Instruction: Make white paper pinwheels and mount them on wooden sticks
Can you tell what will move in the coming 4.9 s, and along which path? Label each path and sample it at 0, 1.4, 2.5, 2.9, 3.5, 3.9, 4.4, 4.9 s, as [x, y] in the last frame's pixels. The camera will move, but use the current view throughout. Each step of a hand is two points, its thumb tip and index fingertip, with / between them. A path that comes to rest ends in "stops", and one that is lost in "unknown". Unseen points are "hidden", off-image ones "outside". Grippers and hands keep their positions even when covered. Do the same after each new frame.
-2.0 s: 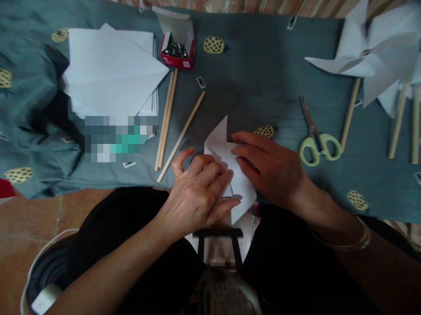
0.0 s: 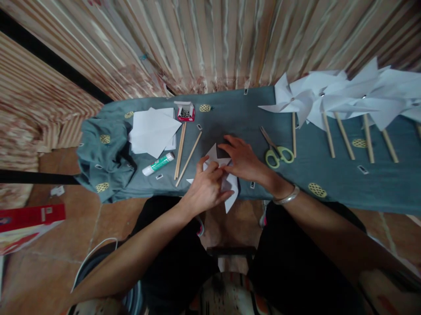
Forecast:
white paper pinwheel: [220, 175] [220, 178] [219, 176] [220, 175] [219, 174] [218, 175] [224, 171] [226, 152]
left hand: [234, 191]/[227, 180] [212, 190]/[212, 180] [192, 151]/[192, 143] [191, 153]/[192, 144] [195, 148]/[195, 139] [192, 148]/[193, 140] [190, 152]/[186, 141] [215, 158]/[217, 151]
right hand: [222, 166]/[218, 148] [222, 169]/[218, 149] [218, 174]/[217, 141] [219, 173]/[216, 142] [218, 173]/[213, 143] [218, 173]/[211, 143] [225, 168]/[234, 133] [228, 149]/[249, 118]

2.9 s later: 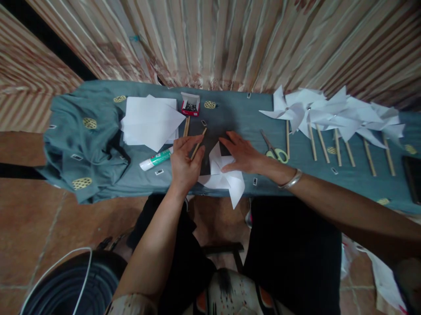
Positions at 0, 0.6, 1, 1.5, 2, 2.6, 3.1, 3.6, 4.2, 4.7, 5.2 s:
white paper pinwheel: [222, 172] [222, 172] [222, 172] [228, 168] [236, 149] [233, 150] [229, 146] [227, 144] [232, 151] stops
left hand: [202, 147]/[203, 138] [205, 142]/[206, 133] [203, 143]/[203, 134] [200, 146]/[194, 135] [232, 153]/[227, 147] [235, 153]/[226, 149] [231, 149]/[222, 143] [227, 147]/[219, 142] [231, 151]/[224, 146] [229, 149]/[220, 140] [230, 151]/[218, 139]
right hand: [221, 171]/[218, 139] [221, 170]/[217, 140] [222, 170]/[216, 140] [230, 165]/[239, 132] [240, 145]/[255, 120] [248, 140]/[256, 119] [243, 144]/[237, 147] [238, 149]/[234, 150] [236, 151]/[236, 158] [234, 153]/[228, 154] [233, 155]/[229, 157]

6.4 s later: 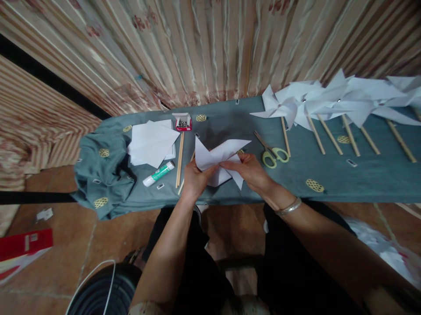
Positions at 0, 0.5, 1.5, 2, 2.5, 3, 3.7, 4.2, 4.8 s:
left hand: [223, 166]/[214, 156] [218, 163]/[212, 157] [224, 164]/[218, 159] [227, 161]/[221, 155] [225, 159]/[220, 157] [226, 159]/[224, 155] [222, 158]/[217, 154] [219, 156]/[216, 151] [220, 156]/[217, 151]
right hand: [219, 164]/[221, 160] [222, 161]/[221, 162] [233, 151]/[228, 157] [227, 158]/[229, 157] [234, 151]/[235, 148] [208, 135]/[203, 135] [178, 125]/[182, 130] [180, 126]/[181, 128] [182, 124]/[182, 128]

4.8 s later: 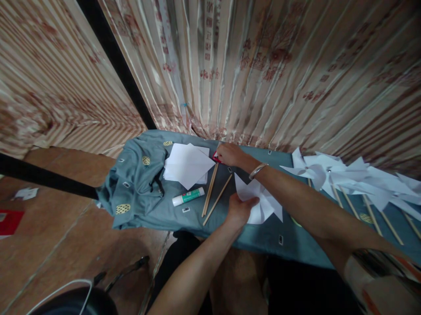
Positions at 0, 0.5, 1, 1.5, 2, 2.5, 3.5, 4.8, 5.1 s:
white paper pinwheel: [260, 199] [259, 200] [259, 202] [260, 202] [260, 201] [262, 204] [254, 189] stops
red box of thumbtacks: [217, 157] [217, 157] [216, 157] [216, 157] [218, 157] [219, 157] [227, 157] stops
left hand: [261, 199]/[258, 193] [260, 200]/[257, 193] [260, 201]/[257, 194] [262, 202]/[257, 196] [261, 202]/[257, 195] [264, 205]/[261, 198] [258, 191]/[247, 186] stops
right hand: [222, 155]/[218, 157] [217, 155]/[218, 157] [220, 156]/[218, 157] [219, 154]/[219, 156] [222, 150]/[220, 154] [221, 154]/[222, 156] [275, 214]/[273, 213] [276, 217]/[270, 212] [277, 217]/[268, 214]

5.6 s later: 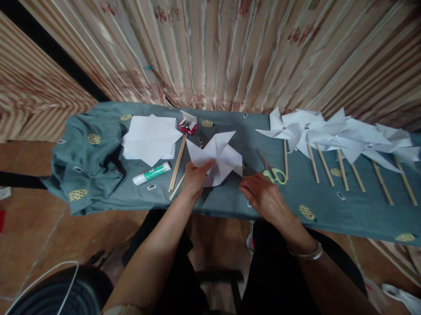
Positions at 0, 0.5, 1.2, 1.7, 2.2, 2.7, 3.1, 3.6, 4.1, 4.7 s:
white paper pinwheel: [216, 159] [225, 164] [233, 172] stops
small metal thumbtack: hidden [246, 180] [235, 173] [234, 173] [235, 174] [236, 173] hidden hidden hidden hidden
left hand: [218, 160]/[213, 157] [226, 165]/[220, 163] [234, 173]/[230, 171] stops
right hand: [240, 187]/[239, 191] [247, 179]/[247, 180] [239, 174]/[237, 175] [238, 175]/[236, 175] [238, 176]/[237, 175] [238, 175]/[237, 174] [237, 174]/[259, 146] [236, 174]/[258, 145] [235, 173]/[257, 146] [235, 174]/[251, 146]

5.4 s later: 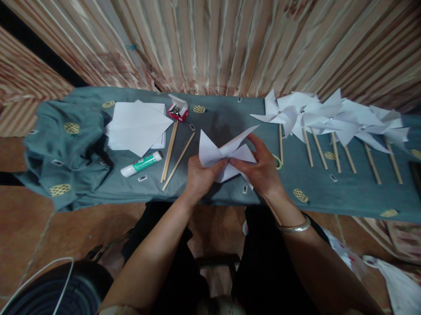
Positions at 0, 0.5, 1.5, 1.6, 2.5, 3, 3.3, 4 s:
white paper pinwheel: [228, 157] [228, 158] [226, 158] [227, 158] [241, 160] [236, 173] [235, 175] [238, 183]
wooden stick: [179, 161] [179, 161] [179, 161] [179, 161] [182, 153] [209, 156] [214, 160] [219, 170]
small metal thumbtack: hidden hidden hidden hidden [243, 161] [238, 175] [237, 178] hidden
left hand: [228, 160]/[223, 157] [227, 161]/[222, 158] [227, 160]/[222, 157] [228, 161]/[222, 159] [187, 153]/[189, 140] [214, 158]/[215, 152] [219, 163]/[219, 157] [222, 174]/[223, 173]
right hand: [228, 160]/[242, 133] [228, 160]/[241, 135] [227, 159]/[239, 136] [227, 160]/[239, 136] [244, 162]/[249, 145] [240, 176]/[244, 148] [241, 177]/[246, 150] [252, 185]/[257, 157]

